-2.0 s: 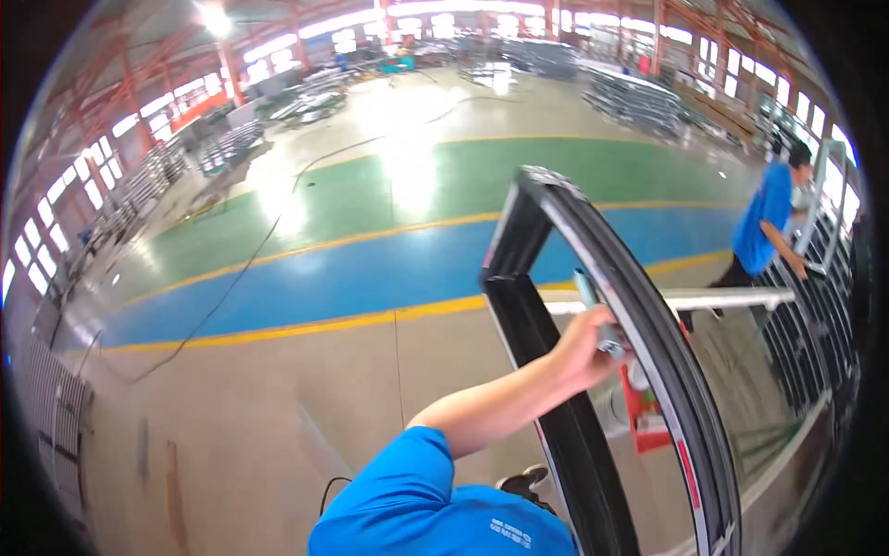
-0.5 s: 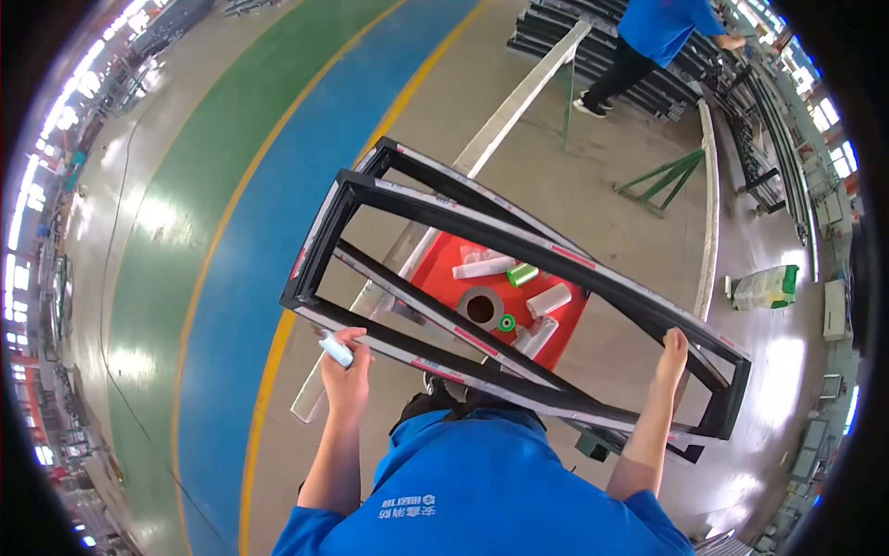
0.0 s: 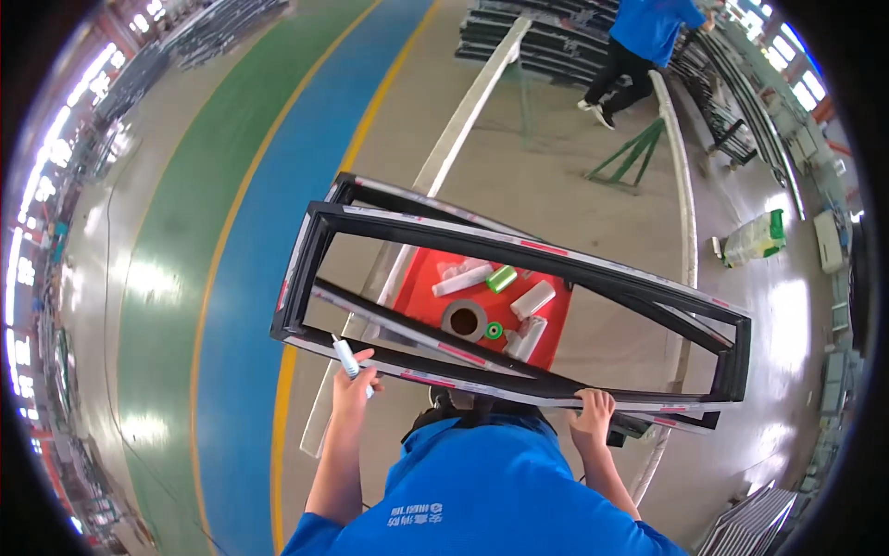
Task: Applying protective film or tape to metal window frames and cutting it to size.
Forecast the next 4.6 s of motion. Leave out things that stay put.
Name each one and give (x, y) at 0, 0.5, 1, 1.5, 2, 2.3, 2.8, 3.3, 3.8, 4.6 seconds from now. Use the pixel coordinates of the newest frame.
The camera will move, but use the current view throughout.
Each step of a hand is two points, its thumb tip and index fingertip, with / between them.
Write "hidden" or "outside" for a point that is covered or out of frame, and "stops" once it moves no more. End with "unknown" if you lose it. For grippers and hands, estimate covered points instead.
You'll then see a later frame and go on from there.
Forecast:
black rectangular window frame: (517, 309) (571, 200) (575, 175) stops
black rectangular window frame: (517, 299) (540, 305) (516, 305) (526, 308) (527, 313) (523, 313) (515, 337) (520, 339) (513, 330) (507, 341)
light blue utility knife: (349, 361) (372, 312) (300, 402) (310, 398) (339, 370) (396, 325) (385, 353) (389, 367) (388, 353) (360, 379)
left hand: (373, 368)/(369, 349) (399, 319)/(397, 303) (312, 401)/(308, 405) (326, 408)/(321, 409) (342, 384)/(336, 374) (395, 331)/(389, 322) (389, 362)/(378, 361) (396, 368)/(388, 358) (396, 360)/(387, 357) (376, 376)/(374, 377)
right hand: (572, 410)/(579, 396) (591, 244)/(603, 228) (590, 351)/(597, 345) (570, 388)/(567, 386) (574, 385)/(580, 390) (575, 389)/(577, 394) (560, 392)/(565, 400) (489, 347)/(495, 331) (541, 390)/(546, 399) (504, 362)/(509, 344)

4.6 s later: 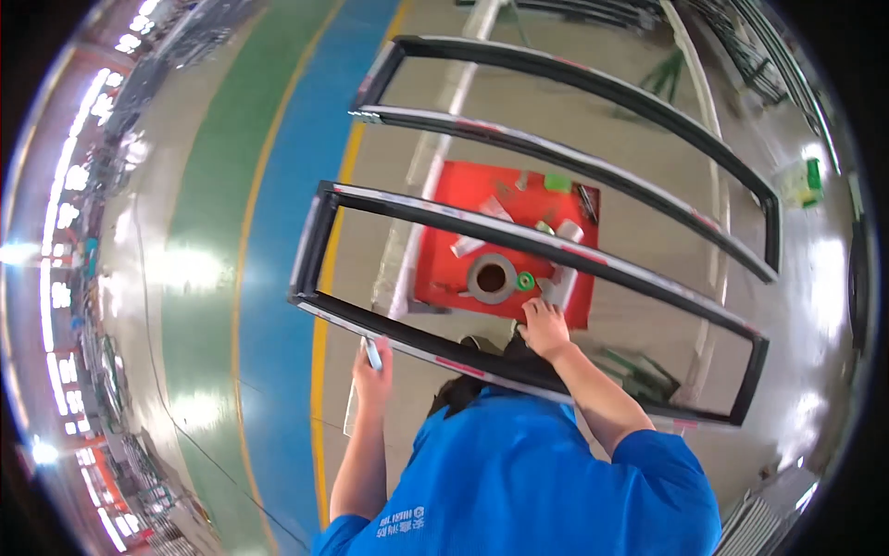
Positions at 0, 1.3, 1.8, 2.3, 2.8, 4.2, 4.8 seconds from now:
black rectangular window frame: (528, 306) (585, 280) stops
light blue utility knife: (372, 353) (445, 525) (560, 555) outside (734, 513) (843, 309) (805, 201)
roll of gray protective film: (490, 278) (519, 490) (584, 544) outside (730, 525) (818, 308) (808, 224)
left hand: (387, 350)/(386, 350) (464, 537)/(481, 531) outside outside (731, 526)/(723, 527) (829, 299)/(825, 300) (815, 226)/(807, 225)
right hand: (523, 329)/(528, 309) (543, 511)/(545, 494) outside/(585, 543) outside/(642, 555) (727, 543)/(719, 541) (838, 317)/(837, 319) (807, 213)/(803, 215)

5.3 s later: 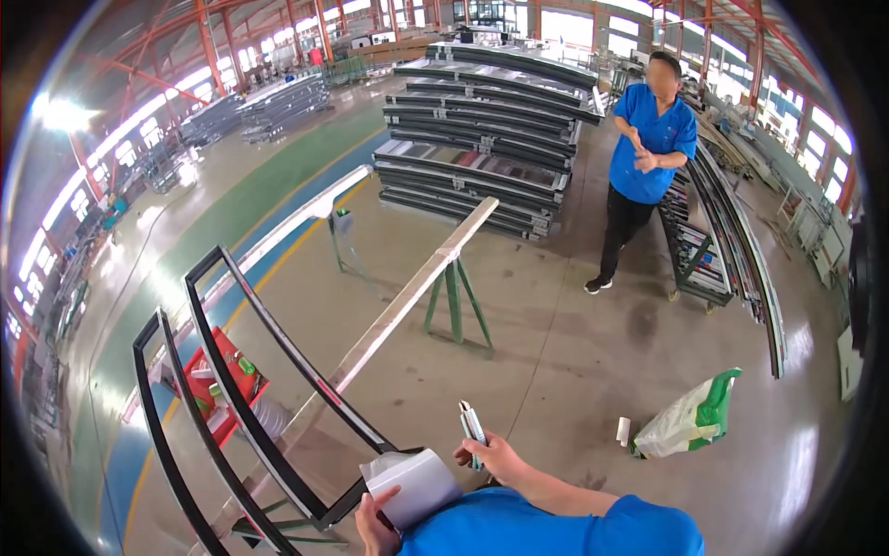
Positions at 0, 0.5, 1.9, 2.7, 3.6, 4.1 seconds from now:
light blue utility knife: (474, 431) (419, 456) (574, 263) (511, 181) (514, 162) (515, 159)
roll of gray protective film: (414, 488) (375, 491) (567, 273) (527, 189) (527, 170) (528, 168)
left hand: (364, 496)/(392, 486) (330, 500)/(361, 497) (569, 275)/(567, 283) (517, 184)/(519, 189) (522, 160)/(524, 167) (523, 156)/(525, 164)
right hand: (466, 443)/(462, 445) (411, 474)/(420, 475) (575, 259)/(575, 269) (571, 205)/(574, 211) (560, 220)/(570, 229) (562, 213)/(564, 219)

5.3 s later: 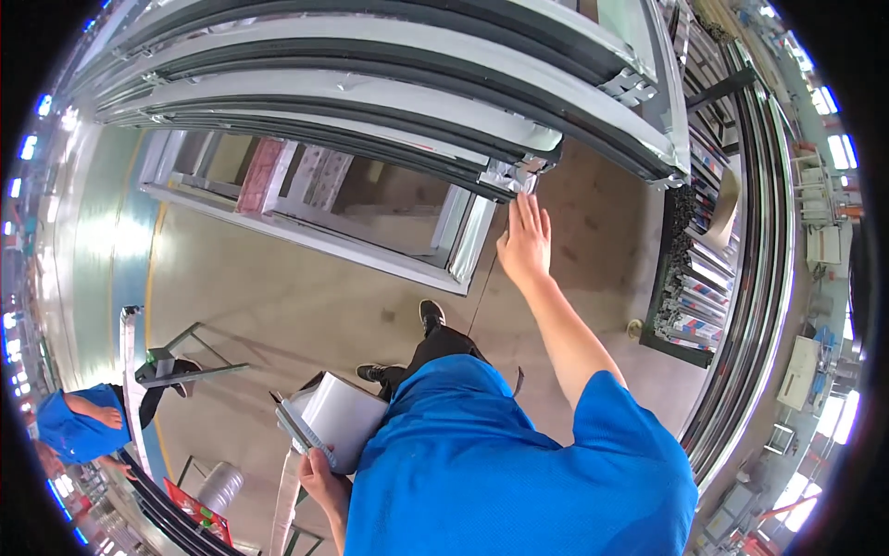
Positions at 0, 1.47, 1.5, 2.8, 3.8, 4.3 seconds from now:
black rectangular window frame: (174, 514) (174, 514) (174, 514) (174, 514) (174, 514) (237, 555)
light blue utility knife: (296, 425) (300, 401) (301, 399) outside outside outside
roll of gray protective film: (338, 420) (347, 400) (348, 399) outside outside outside
left hand: (308, 450)/(321, 449) (306, 423)/(322, 425) (307, 424)/(324, 425) outside outside outside
right hand: (508, 232)/(514, 197) (526, 206)/(539, 172) (523, 209)/(534, 177) outside outside outside

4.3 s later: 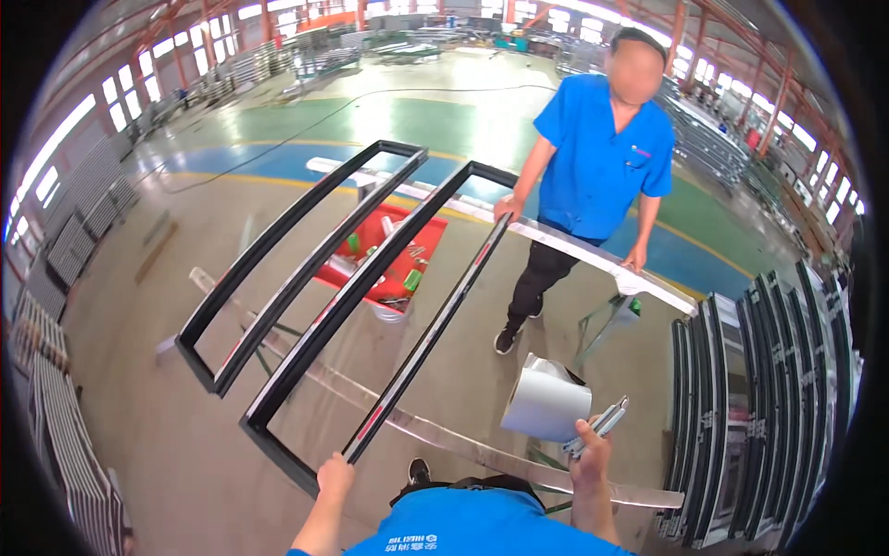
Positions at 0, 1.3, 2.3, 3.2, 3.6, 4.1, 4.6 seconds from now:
black rectangular window frame: (382, 320) (383, 367) stops
light blue utility knife: (600, 424) (625, 316) (601, 316) (525, 338) (476, 406) (446, 496) (401, 526)
roll of gray protective film: (547, 404) (581, 293) (559, 303) (489, 334) (441, 392) (396, 474) (350, 504)
left hand: (352, 467)/(339, 464) (565, 298)/(563, 297) (549, 295)/(545, 301) (473, 313)/(472, 320) (421, 366)/(425, 376) (374, 460)/(370, 462) (330, 492)/(326, 490)
right hand: (580, 422)/(592, 424) (603, 312)/(612, 314) (582, 314)/(590, 316) (515, 345)/(514, 341) (467, 411)/(466, 402) (421, 501)/(432, 506) (378, 529)/(389, 534)

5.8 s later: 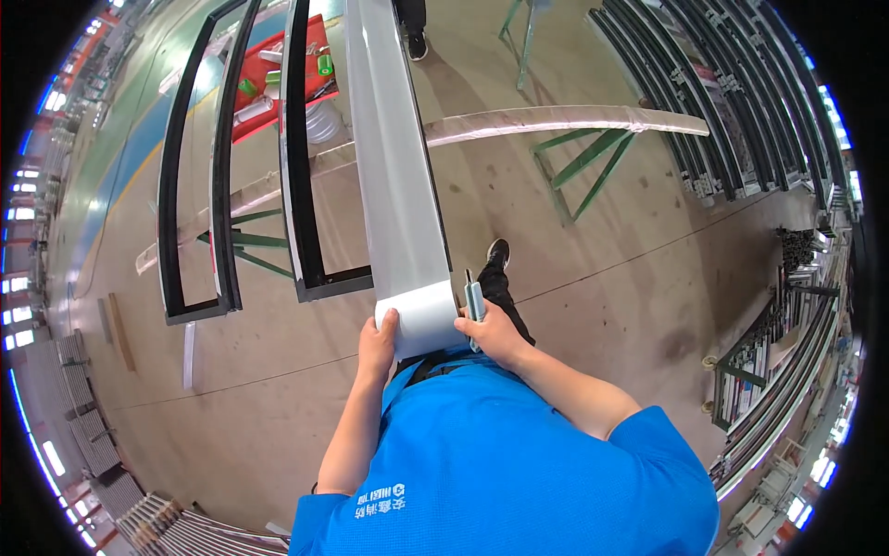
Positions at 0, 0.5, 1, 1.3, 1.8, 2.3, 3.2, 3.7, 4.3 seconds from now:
light blue utility knife: (474, 303) (463, 292) (385, 249) (461, 232) (441, 243) (420, 263) (411, 265) (552, 240) (435, 221)
roll of gray protective film: (421, 320) (423, 300) (414, 306) (420, 302) (425, 309) (443, 301) (447, 299) (448, 294) (441, 308)
left hand: (390, 309)/(392, 316) (383, 275)/(396, 288) (380, 269)/(396, 282) (382, 267)/(394, 285) (385, 280)/(400, 299) (406, 284)/(409, 293) (410, 276)/(416, 289) (413, 274)/(422, 282) (406, 292)/(407, 299)
right hand: (455, 323)/(461, 317) (451, 315)/(459, 304) (390, 270)/(394, 252) (452, 251)/(456, 246) (455, 265)/(448, 241) (436, 277)/(429, 259) (425, 271)/(413, 254) (554, 241)/(543, 227) (440, 225)/(447, 232)

